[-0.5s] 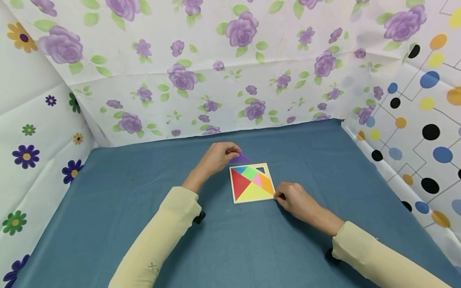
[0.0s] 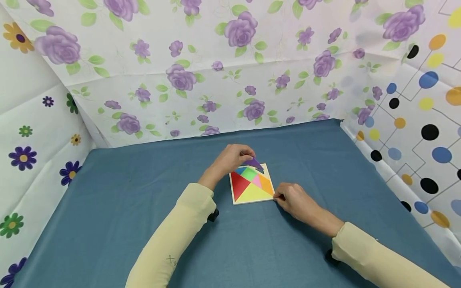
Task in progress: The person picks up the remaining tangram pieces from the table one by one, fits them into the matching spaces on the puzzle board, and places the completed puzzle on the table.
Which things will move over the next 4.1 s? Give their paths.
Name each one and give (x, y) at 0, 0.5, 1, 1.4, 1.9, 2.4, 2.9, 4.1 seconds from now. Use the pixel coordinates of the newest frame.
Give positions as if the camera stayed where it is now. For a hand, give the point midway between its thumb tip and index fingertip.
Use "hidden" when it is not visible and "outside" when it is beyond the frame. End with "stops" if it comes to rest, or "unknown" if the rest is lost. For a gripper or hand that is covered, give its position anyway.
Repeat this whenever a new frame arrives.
purple triangular tangram piece: (254, 163) (258, 166) (260, 167) stops
left hand: (251, 157) (257, 159) (259, 161) stops

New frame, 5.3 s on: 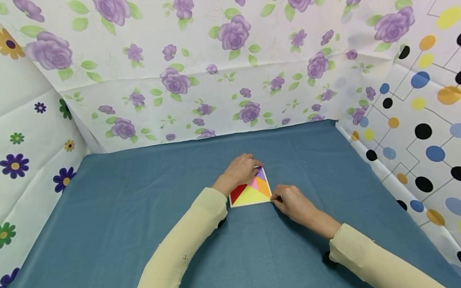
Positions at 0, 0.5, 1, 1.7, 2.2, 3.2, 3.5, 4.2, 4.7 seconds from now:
left hand: (257, 167) (257, 167) (256, 167) (252, 165) (246, 164) (230, 166) (227, 167) (224, 168) (223, 169)

